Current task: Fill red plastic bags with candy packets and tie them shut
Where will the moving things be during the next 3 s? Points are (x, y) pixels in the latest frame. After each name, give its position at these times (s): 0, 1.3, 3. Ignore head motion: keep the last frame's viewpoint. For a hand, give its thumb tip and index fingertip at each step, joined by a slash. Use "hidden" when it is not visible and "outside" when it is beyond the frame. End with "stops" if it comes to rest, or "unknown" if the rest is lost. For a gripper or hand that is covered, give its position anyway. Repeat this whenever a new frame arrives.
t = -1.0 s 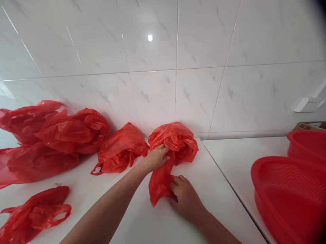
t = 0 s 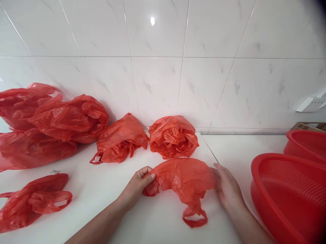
red plastic bag: (182, 180) (187, 179) (169, 191)
left hand: (157, 175)/(154, 181) (152, 177)/(150, 174) unknown
right hand: (217, 165)/(215, 164) (215, 167)/(212, 169) (192, 227)/(183, 224)

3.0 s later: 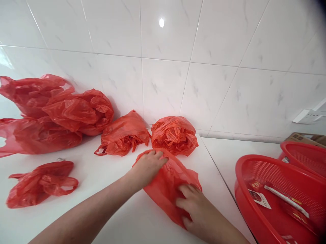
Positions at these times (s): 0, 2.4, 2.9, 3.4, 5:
red plastic bag: (168, 184) (168, 198) (169, 200) (169, 198) (166, 200)
handful of red candy packets: (289, 205) hidden (279, 201) hidden (167, 191)

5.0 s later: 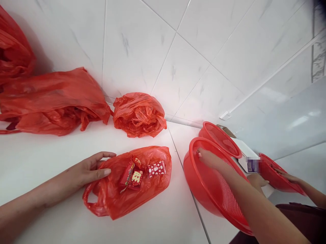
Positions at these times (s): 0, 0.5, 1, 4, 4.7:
red plastic bag: (131, 182) (129, 183) (136, 181) (135, 170) (134, 168)
white and red candy packet: hidden (157, 162) (143, 178) hidden hidden
left hand: (116, 168)/(118, 157) (111, 169)/(117, 159) (104, 192)/(114, 154) (128, 155)/(134, 151) (117, 146)/(123, 149)

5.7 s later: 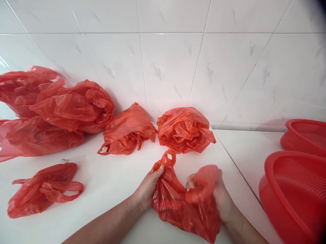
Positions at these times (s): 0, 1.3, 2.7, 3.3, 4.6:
red plastic bag: (186, 202) (193, 216) (190, 218) (179, 216) (184, 224)
left hand: (164, 165)/(169, 170) (186, 202)/(195, 183) unknown
right hand: (209, 173)/(193, 184) (185, 175)/(183, 178) (187, 175)/(189, 187) (182, 194)/(178, 175) (179, 191)/(175, 176)

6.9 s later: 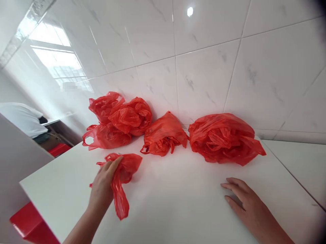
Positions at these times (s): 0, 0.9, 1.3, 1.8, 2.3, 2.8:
red plastic bag: (122, 173) (143, 172) stops
red plastic bag: hidden hidden (220, 158) (238, 166) (237, 161) (230, 188)
left hand: (123, 175)/(126, 158) (222, 162)/(235, 157) (224, 150)/(236, 144) (225, 146)/(237, 142) (225, 150)/(233, 143) (229, 148)/(238, 143)
right hand: (228, 196)/(221, 187) (220, 163)/(220, 150) (227, 163)/(222, 159) (235, 182)/(225, 175) (237, 174)/(231, 177) (237, 197)/(240, 207)

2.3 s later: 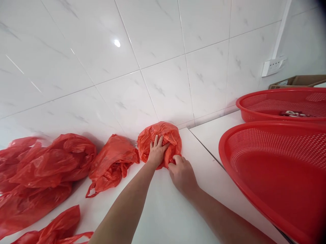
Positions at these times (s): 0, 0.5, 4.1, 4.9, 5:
red plastic bag: (171, 157) (162, 186) (158, 181) (166, 195) (163, 194)
left hand: (167, 151)/(170, 142) (164, 149)/(168, 143) (135, 176)/(137, 177) (144, 180)/(146, 184) (141, 178)/(142, 184)
right hand: (173, 167)/(171, 173) (168, 190)/(171, 197) (178, 172)/(178, 169) (182, 160)/(184, 158) (185, 159)/(188, 152)

